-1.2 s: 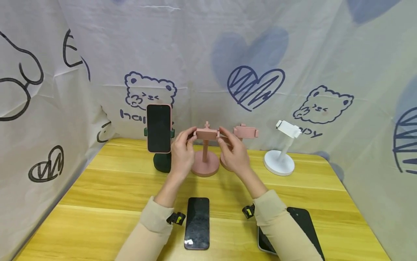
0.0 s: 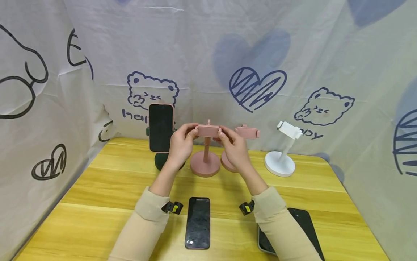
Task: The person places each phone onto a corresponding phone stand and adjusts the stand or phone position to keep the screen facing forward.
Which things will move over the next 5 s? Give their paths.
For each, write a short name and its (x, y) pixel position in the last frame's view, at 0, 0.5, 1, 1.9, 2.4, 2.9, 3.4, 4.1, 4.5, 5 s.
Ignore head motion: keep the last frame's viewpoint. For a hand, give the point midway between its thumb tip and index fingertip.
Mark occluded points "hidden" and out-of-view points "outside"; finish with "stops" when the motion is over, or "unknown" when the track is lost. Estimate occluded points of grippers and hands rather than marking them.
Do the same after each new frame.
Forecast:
pink phone stand: (207, 149) (207, 149) (209, 150) (212, 150) (213, 150) (215, 150) (214, 152) (214, 145) stops
phone in purple case: (198, 223) (198, 223) (198, 223) (198, 224) (200, 218) (208, 203) (213, 196) (217, 179) (221, 172) (227, 168)
left hand: (197, 127) (197, 127) (197, 128) (197, 128) (197, 128) (197, 127) (197, 128) (195, 128) (209, 145) (217, 159)
right hand: (218, 129) (215, 142) (203, 171) (196, 207) (198, 199) (209, 182) (212, 178) (223, 165) (229, 159) (236, 156)

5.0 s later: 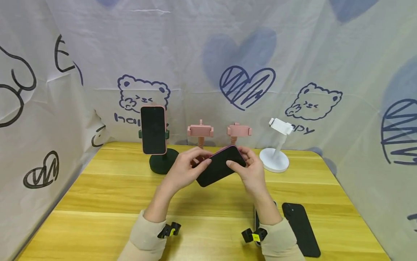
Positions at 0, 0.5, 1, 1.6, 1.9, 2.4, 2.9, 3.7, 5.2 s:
pink phone stand: (201, 141) (201, 141) (201, 141) (201, 141) (201, 141) (201, 141) (195, 144) (191, 145) (191, 144)
phone in purple case: (220, 166) (219, 162) (218, 152) (219, 152) (223, 149) (225, 148) (225, 137) (214, 105) (207, 109)
left hand: (210, 158) (208, 155) (205, 149) (200, 142) (186, 130) (190, 130) stops
right hand: (229, 154) (227, 152) (219, 154) (223, 153) (227, 151) (229, 150) (230, 139) (218, 109) (210, 112)

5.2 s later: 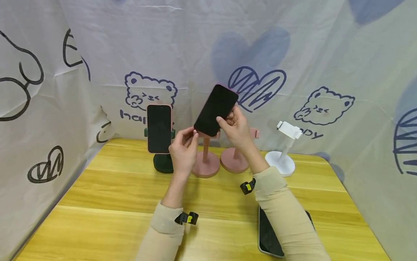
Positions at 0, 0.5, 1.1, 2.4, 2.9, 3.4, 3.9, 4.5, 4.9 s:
phone in purple case: (216, 110) (216, 110) (212, 113) (207, 114) (208, 116) (209, 117) (208, 118) (208, 121) (208, 122)
right hand: (217, 113) (217, 113) (215, 117) (210, 97) (212, 99) (214, 101) (213, 102) (213, 105) (212, 107)

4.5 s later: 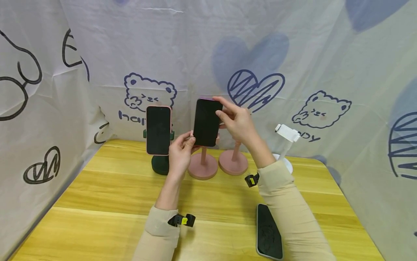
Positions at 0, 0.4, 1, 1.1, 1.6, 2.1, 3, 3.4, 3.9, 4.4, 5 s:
phone in purple case: (207, 123) (207, 124) (207, 125) (207, 126) (206, 127) (206, 129) stops
right hand: (212, 107) (212, 108) (212, 110) (212, 110) (212, 111) (211, 112) (211, 115) (222, 114) (250, 123) (252, 131) (252, 135)

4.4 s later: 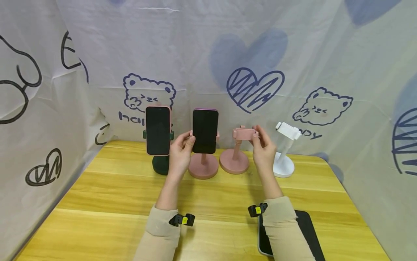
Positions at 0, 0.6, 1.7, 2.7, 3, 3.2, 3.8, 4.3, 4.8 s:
pink phone stand: (237, 149) (238, 152) (240, 157) stops
left hand: (192, 134) (193, 134) (207, 132) (236, 140) stops
right hand: (252, 129) (252, 134) (253, 140) (254, 141) (253, 142) (253, 142) (262, 146) (261, 171) (260, 202)

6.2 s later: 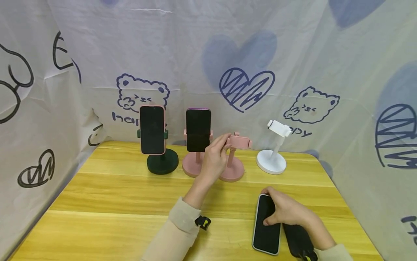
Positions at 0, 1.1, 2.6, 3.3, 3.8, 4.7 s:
pink phone stand: (231, 155) (237, 148) (237, 148) (237, 148) (237, 148) (235, 153)
phone in pale blue case: (267, 224) (250, 187) (245, 157) (246, 151) (251, 150) (259, 150)
left hand: (228, 138) (227, 146) (230, 157) (229, 152) (229, 148) (228, 139)
right hand: (257, 205) (252, 172) (254, 147) (245, 153) (248, 152) (258, 150)

